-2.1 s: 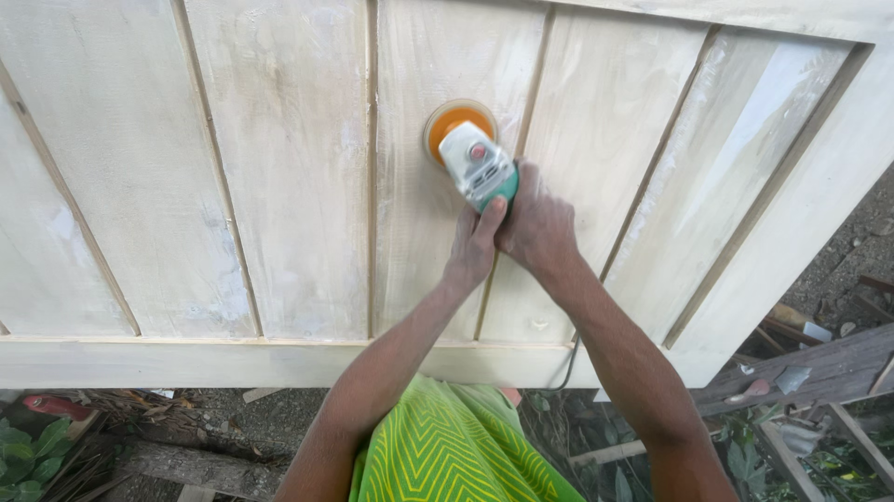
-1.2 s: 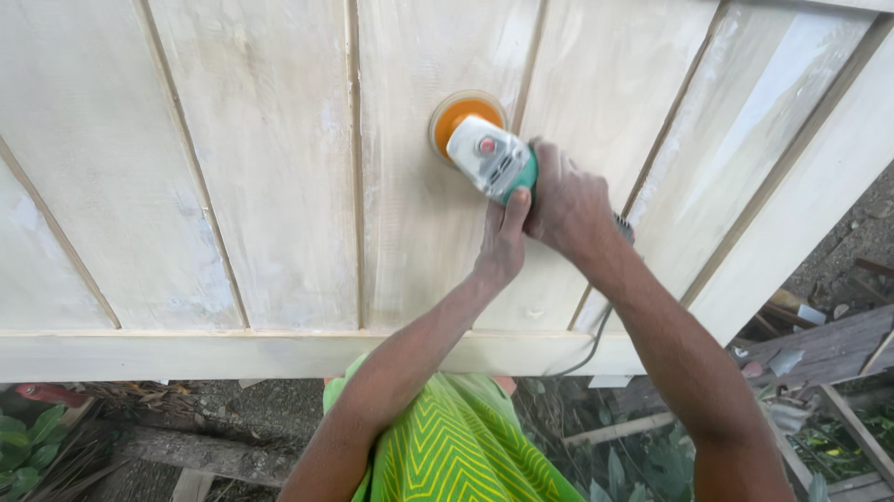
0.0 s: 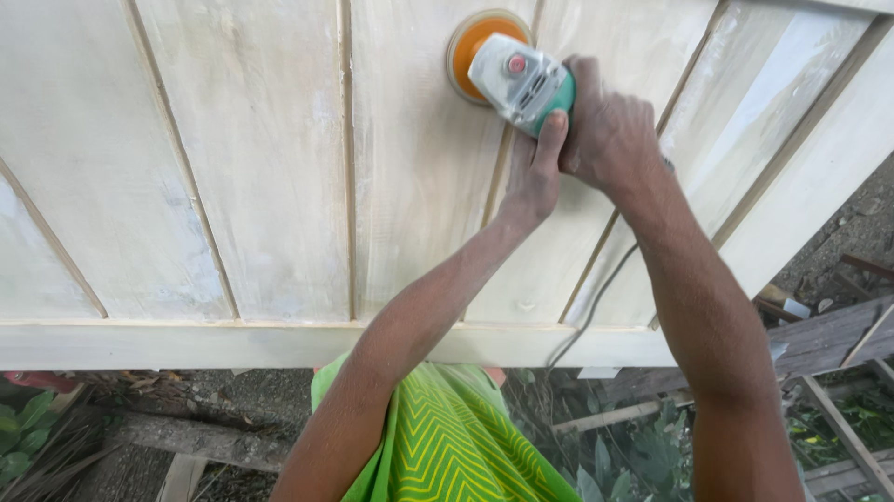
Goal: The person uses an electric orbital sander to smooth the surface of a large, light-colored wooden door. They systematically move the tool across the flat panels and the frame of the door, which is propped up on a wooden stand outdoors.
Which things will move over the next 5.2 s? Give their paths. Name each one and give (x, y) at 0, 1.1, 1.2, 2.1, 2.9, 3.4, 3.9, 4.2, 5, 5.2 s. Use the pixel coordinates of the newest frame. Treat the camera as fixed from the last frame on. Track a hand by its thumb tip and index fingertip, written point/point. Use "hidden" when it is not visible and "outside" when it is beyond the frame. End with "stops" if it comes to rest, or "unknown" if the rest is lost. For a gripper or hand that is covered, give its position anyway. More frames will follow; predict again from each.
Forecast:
teal and silver electric sander with orange disc: (524, 84) (501, 165) (514, 134) (466, 256) (488, 135) (491, 110) (414, 289) (410, 290) (448, 66) (439, 107)
left hand: (555, 117)/(551, 90) (530, 196)/(538, 175) (545, 166)/(553, 142) (488, 287)/(499, 271) (513, 166)/(539, 170) (493, 99)/(511, 95) (440, 314)/(455, 300) (433, 316)/(451, 302) (457, 84)/(498, 89) (446, 118)/(479, 113)
right hand: (547, 132)/(576, 74) (528, 205)/(546, 150) (543, 178)/(563, 117) (490, 301)/(496, 246) (510, 170)/(531, 119) (477, 136)/(492, 109) (431, 313)/(438, 277) (432, 315)/(435, 271) (458, 86)/(481, 32) (428, 120)/(458, 82)

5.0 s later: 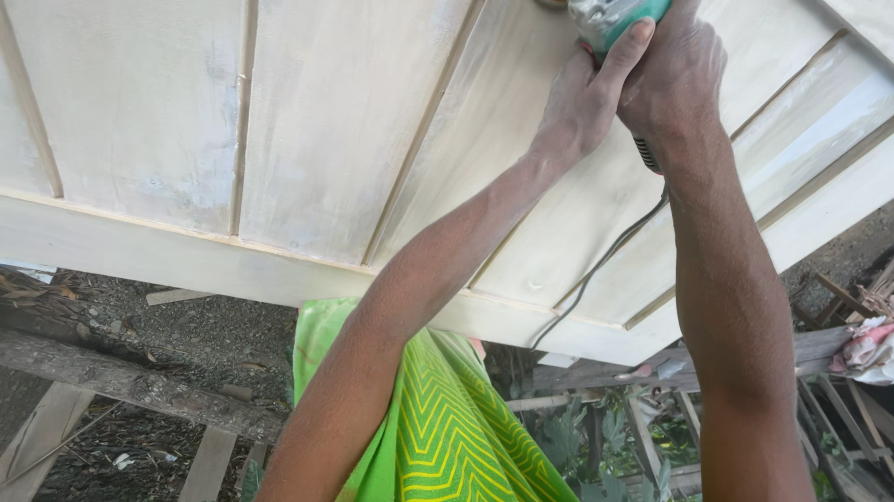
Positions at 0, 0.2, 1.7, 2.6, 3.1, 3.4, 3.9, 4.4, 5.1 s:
teal and silver electric sander with orange disc: (612, 18) (586, 59) (568, 22) (506, 119) outside outside (631, 87) (422, 258) (418, 286)
left hand: (640, 40)/(632, 63) (612, 71)/(601, 81) (590, 70)/(591, 77) (522, 160)/(527, 141) (609, 21)/(600, 30) (622, 44)/(606, 70) (646, 123)/(625, 131) (432, 290)/(437, 262) (422, 322)/(431, 302)
right hand: (609, 44)/outside (569, 68)/(623, 39) (568, 60)/(617, 22) (510, 159)/(546, 126) (577, 13)/outside (580, 35)/(643, 10) (605, 126)/(666, 90) (422, 289)/(449, 254) (411, 315)/(443, 289)

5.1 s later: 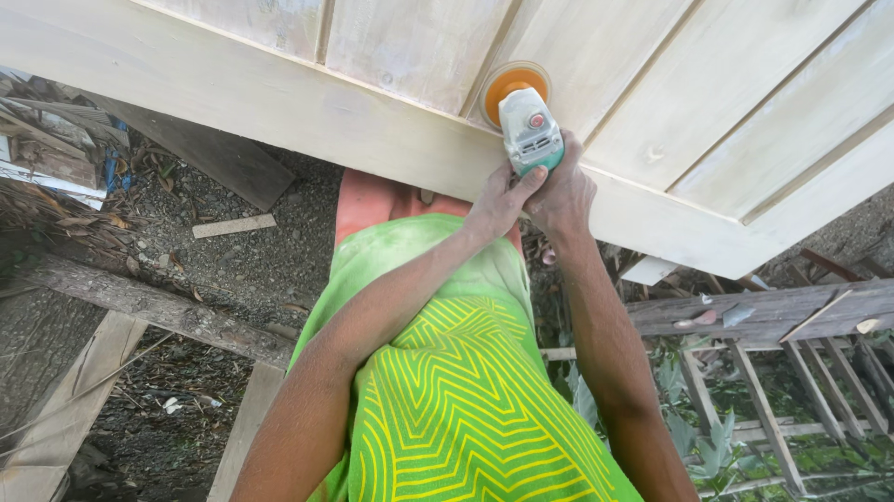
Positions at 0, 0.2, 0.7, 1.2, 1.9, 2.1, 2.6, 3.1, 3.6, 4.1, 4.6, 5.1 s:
teal and silver electric sander with orange disc: (532, 134) (532, 137) (498, 126) (575, 158) (566, 158) (595, 159) (592, 146) (648, 103) outside (809, 13) (607, 127) (586, 151)
left hand: (541, 171)/(541, 162) (538, 173)/(537, 164) (506, 163)/(514, 156) (578, 197)/(562, 184) (572, 195)/(560, 184) (607, 192)/(589, 176) (612, 179)/(605, 165) (666, 138)/(644, 118) outside outside (625, 164)/(608, 154) (602, 190)/(587, 179)
right hand: (520, 174)/(564, 134) (517, 172)/(563, 135) (486, 165)/(528, 128) (552, 187)/(599, 166) (558, 187)/(596, 162) (587, 184)/(630, 157) (595, 175)/(636, 139) (647, 131)/(697, 90) outside outside (599, 162)/(648, 120) (580, 185)/(621, 150)

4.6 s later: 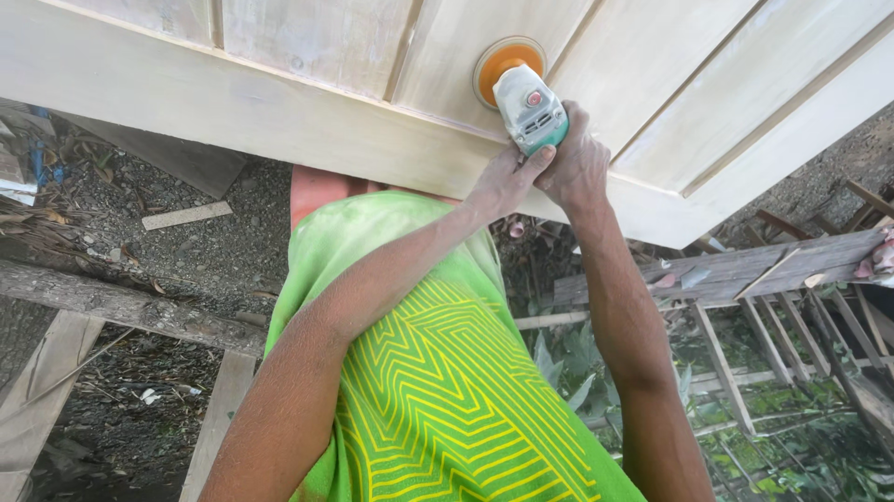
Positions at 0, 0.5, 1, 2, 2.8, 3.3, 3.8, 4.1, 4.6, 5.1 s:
teal and silver electric sander with orange disc: (532, 112) (515, 137) (441, 113) (527, 77) outside outside (455, 112) (469, 65) outside outside
left hand: (549, 151)/(539, 138) (529, 177)/(520, 164) (455, 152)/(456, 145) (546, 117)/(537, 105) outside (611, 26)/(587, 13) (474, 150)/(478, 141) (493, 106)/(497, 99) outside outside
right hand: (526, 148)/(569, 105) (511, 171)/(547, 135) (451, 157)/(479, 114) (529, 118)/(567, 73) outside (567, 27)/outside (468, 153)/(491, 101) (483, 120)/(511, 52) outside outside

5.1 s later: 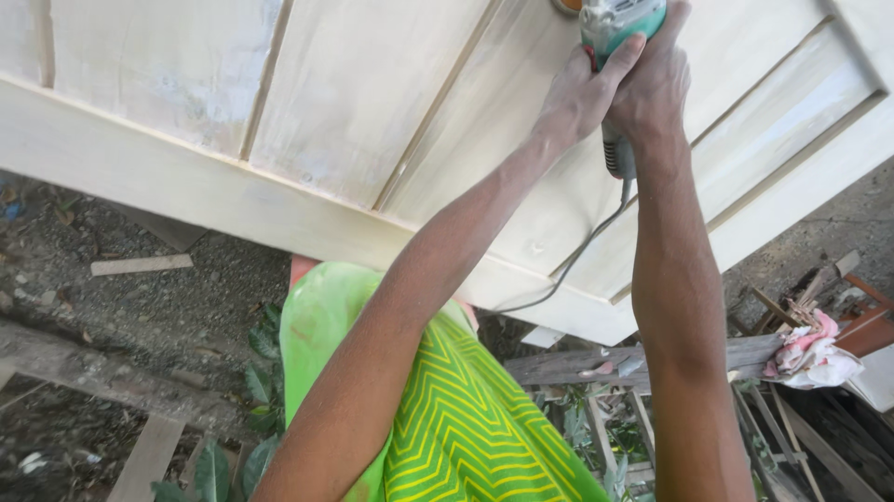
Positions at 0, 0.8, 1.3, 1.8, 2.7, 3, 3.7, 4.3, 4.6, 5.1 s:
teal and silver electric sander with orange disc: (620, 21) (422, 203) (435, 187) (451, 188) outside outside (571, 123) (425, 214) (408, 215) (428, 227)
left hand: (641, 36)/(606, 39) (440, 237)/(440, 217) (451, 221)/(453, 215) (464, 226)/(464, 217) outside outside (579, 164)/(562, 150) (435, 251)/(441, 239) (418, 252)/(424, 234) (437, 264)/(443, 248)
right hand: (606, 50)/(660, 12) (430, 240)/(456, 199) (441, 226)/(468, 183) (455, 228)/(485, 191) outside outside (548, 159)/(596, 136) (425, 251)/(455, 219) (414, 257)/(438, 221) (429, 263)/(456, 235)

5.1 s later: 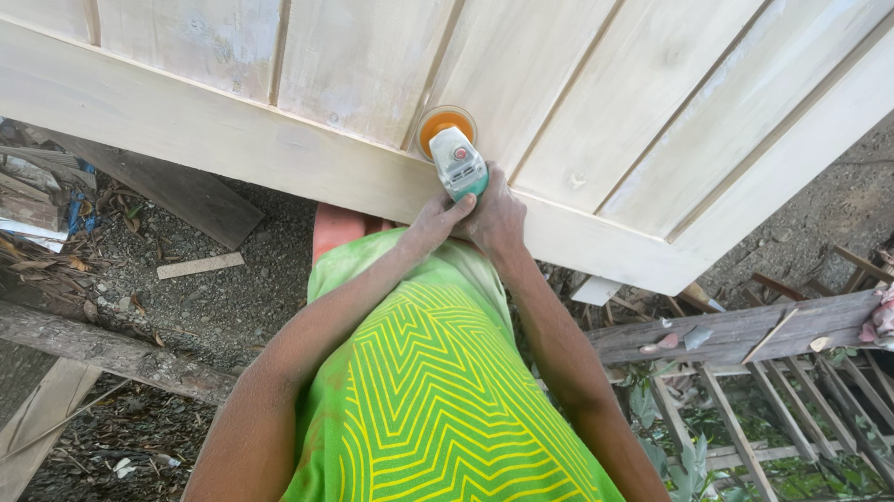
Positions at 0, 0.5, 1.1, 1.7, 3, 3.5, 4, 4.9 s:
teal and silver electric sander with orange disc: (458, 163) (519, 194) outside outside (291, 97) (383, 129) (367, 124) (315, 101)
left hand: (472, 198)/(477, 189) (456, 212)/(458, 177) (488, 233)/(496, 200) (546, 182)/(532, 168) (312, 132)/(326, 131) (397, 170)/(401, 170) (385, 162)/(388, 163) (345, 140)/(354, 133)
right hand: (463, 202)/(488, 167) (508, 224)/(544, 191) (588, 37)/outside (577, 43)/outside (311, 137)/(320, 86) (371, 172)/(412, 130) (362, 162)/(394, 120) (342, 145)/(341, 86)

